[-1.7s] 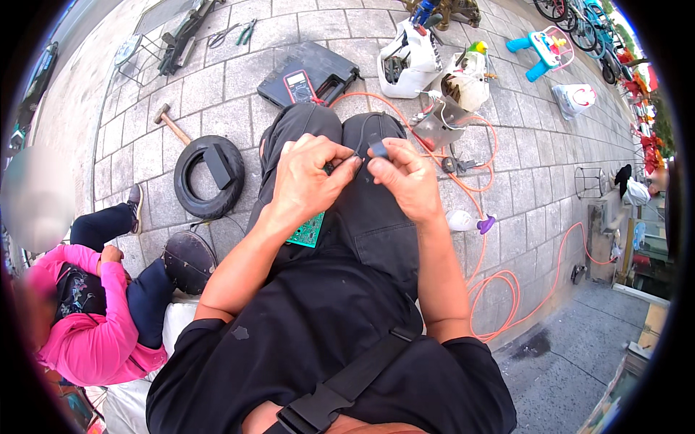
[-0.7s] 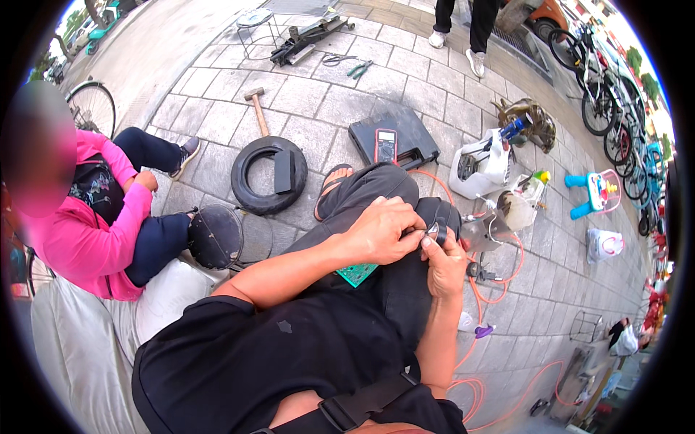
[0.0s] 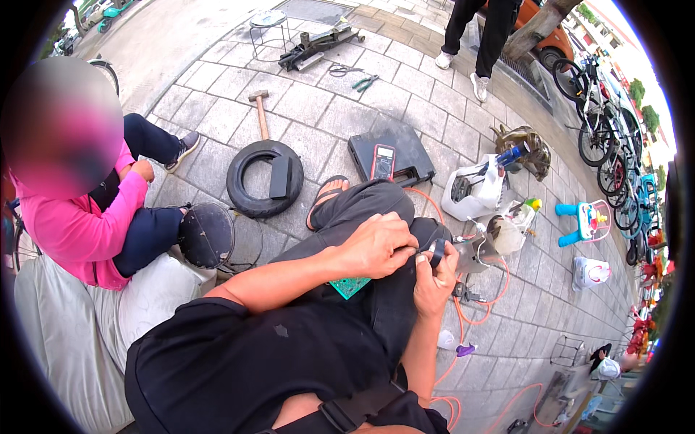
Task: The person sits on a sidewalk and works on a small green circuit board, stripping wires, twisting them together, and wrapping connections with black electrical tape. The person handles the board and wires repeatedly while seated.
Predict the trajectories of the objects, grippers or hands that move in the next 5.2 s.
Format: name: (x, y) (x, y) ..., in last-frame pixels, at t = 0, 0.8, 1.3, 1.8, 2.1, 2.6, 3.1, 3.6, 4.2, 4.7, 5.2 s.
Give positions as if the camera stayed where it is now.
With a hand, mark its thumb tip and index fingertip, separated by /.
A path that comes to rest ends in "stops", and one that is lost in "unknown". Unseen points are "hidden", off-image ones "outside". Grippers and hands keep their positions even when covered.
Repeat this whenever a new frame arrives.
roll of black electrical tape: (435, 253) (431, 258) (438, 260) (432, 254) (420, 247) (422, 255) (421, 252) (422, 250) (425, 249) (418, 240) (435, 229)
green circuit board with wires: (352, 284) (351, 285) (353, 289) (367, 272) stops
left hand: (408, 253)/(413, 247) (404, 254)/(410, 249) (406, 258)/(410, 248) (424, 248)/(445, 226) (417, 241)/(436, 216) (408, 236)/(447, 220) (412, 230)/(451, 229) (418, 230)/(453, 230) (423, 231)/(461, 226) (419, 233)/(445, 211) (429, 239)/(438, 222)
right hand: (420, 259)/(421, 257) (419, 262)/(424, 262) (420, 266)/(433, 259) (423, 272)/(432, 245) (417, 272)/(435, 247) (436, 263)/(438, 248) (432, 269)/(441, 263) (435, 268)/(441, 253) (444, 253)/(451, 252) (450, 260)/(462, 242) (450, 246)/(453, 241)

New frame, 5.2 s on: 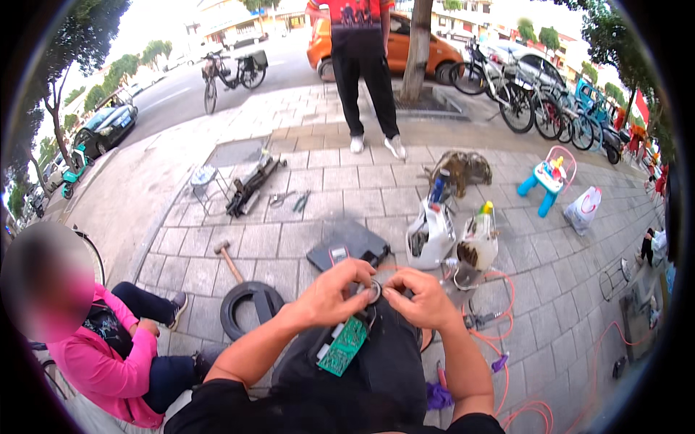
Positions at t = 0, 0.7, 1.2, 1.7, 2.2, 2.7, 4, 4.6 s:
roll of black electrical tape: (369, 291) (361, 284) (357, 262) (370, 263) (368, 271) (360, 250) (361, 301) (338, 282)
left hand: (368, 300)/(369, 284) (373, 298)/(353, 291) (356, 280)/(337, 275) (365, 281)/(355, 273) (364, 289)/(358, 279) (357, 265)/(347, 257) (363, 319)/(350, 309) (339, 295)/(338, 290)
right hand: (387, 296)/(388, 291) (410, 294)/(409, 295) (394, 283)/(390, 267) (378, 299)/(382, 257) (371, 280)/(368, 269) (369, 281)/(369, 251) (372, 314)/(378, 311) (424, 304)/(422, 299)

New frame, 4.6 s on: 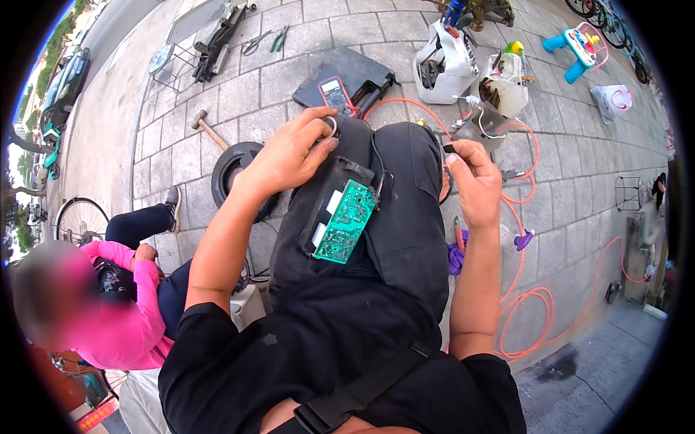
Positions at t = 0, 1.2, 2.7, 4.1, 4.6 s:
roll of black electrical tape: (327, 127) (331, 141) stops
strip of black electrical tape: (448, 149) (396, 175) hidden hidden (402, 204)
left hand: (331, 146)/(328, 138) (361, 189)/(357, 175) (398, 246)/(396, 209) (399, 255)/(401, 206) (396, 243)/(400, 208)
right hand: (452, 158)/(449, 150) (399, 178)/(393, 174) (422, 199)/(408, 184) (410, 210)/(420, 210) (410, 205)/(407, 207)

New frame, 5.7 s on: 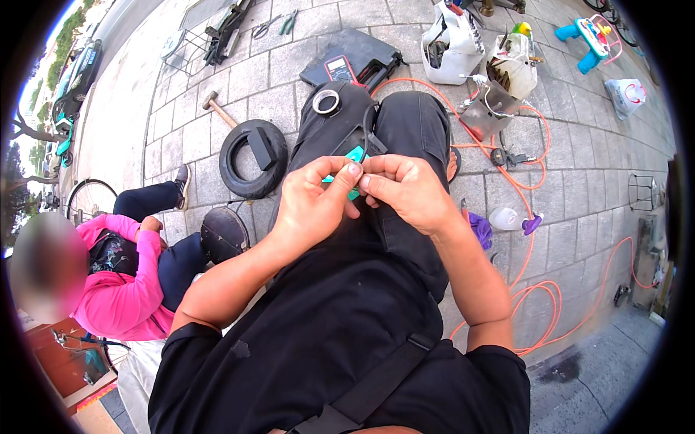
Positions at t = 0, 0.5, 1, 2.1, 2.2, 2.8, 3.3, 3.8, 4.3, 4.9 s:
green circuit board with wires: (341, 179) (354, 178) (341, 180) (342, 201) (343, 201) (343, 199) (346, 203) (350, 205) (341, 201) (342, 201)
strip of black electrical tape: hidden (373, 173) hidden (380, 184) (382, 184) (394, 174) (408, 161) (386, 175) (386, 179) (376, 185)
left hand: (359, 167)/(358, 172) (354, 179)/(362, 173) (368, 190)/(380, 169) (365, 176)/(375, 158) (365, 176)/(375, 159) (363, 179)/(383, 158) (369, 183)/(377, 166) (371, 178)/(375, 165) (366, 173)/(376, 168) (365, 175)/(374, 175)
right hand: (362, 180)/(355, 174) (395, 168)/(396, 160) (384, 177)/(383, 178) (388, 189)/(385, 180) (387, 190)/(385, 181) (392, 172)/(391, 170) (401, 160)/(394, 179) (393, 169)/(388, 185) (391, 193)/(393, 164) (388, 181)/(381, 165)

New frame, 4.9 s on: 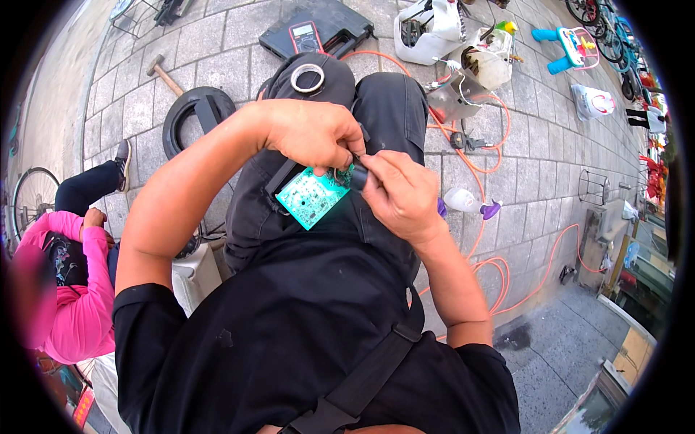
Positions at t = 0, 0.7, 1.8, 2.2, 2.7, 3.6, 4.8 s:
strip of black electrical tape: (358, 177) (370, 155) (355, 165) (360, 165) (357, 155) (359, 153) (350, 151)
left hand: (347, 165)/(352, 162) (353, 160)/(359, 146) (348, 160)/(349, 163) (347, 155)/(353, 151) (345, 156)/(345, 142) (344, 153)/(351, 136) (342, 158)/(347, 129)
right hand: (370, 172)/(368, 156) (371, 151)/(364, 171) (372, 170)/(364, 152) (367, 168)/(368, 158) (358, 150)/(354, 163) (359, 165)/(356, 157) (366, 166)/(358, 152)

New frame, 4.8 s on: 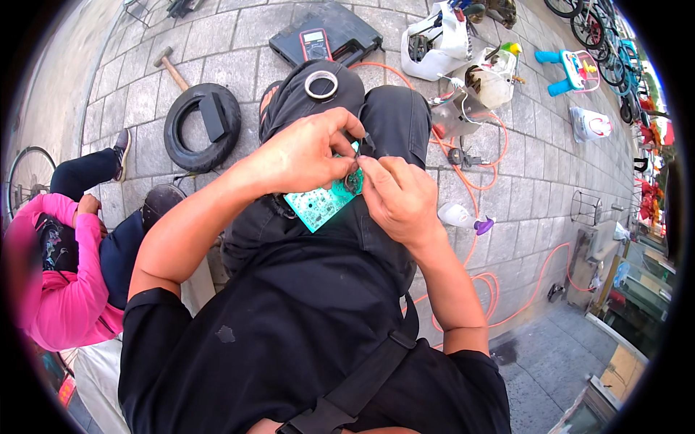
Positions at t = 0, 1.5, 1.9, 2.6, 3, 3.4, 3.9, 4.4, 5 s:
left hand: (349, 165)/(356, 137) (353, 160)/(359, 137) (353, 164)/(364, 136) (351, 157)/(354, 132) (352, 157)/(356, 135) (356, 148)/(357, 130) (347, 132)/(345, 125) (353, 150)/(352, 150) (353, 152)/(349, 153)
right hand: (371, 174)/(366, 160) (370, 165)/(372, 154) (373, 151)/(368, 158) (363, 159)/(368, 149) (356, 151)/(358, 155) (358, 146)/(357, 154) (367, 159)/(361, 147) (373, 158)/(364, 152) (363, 154)/(357, 156)

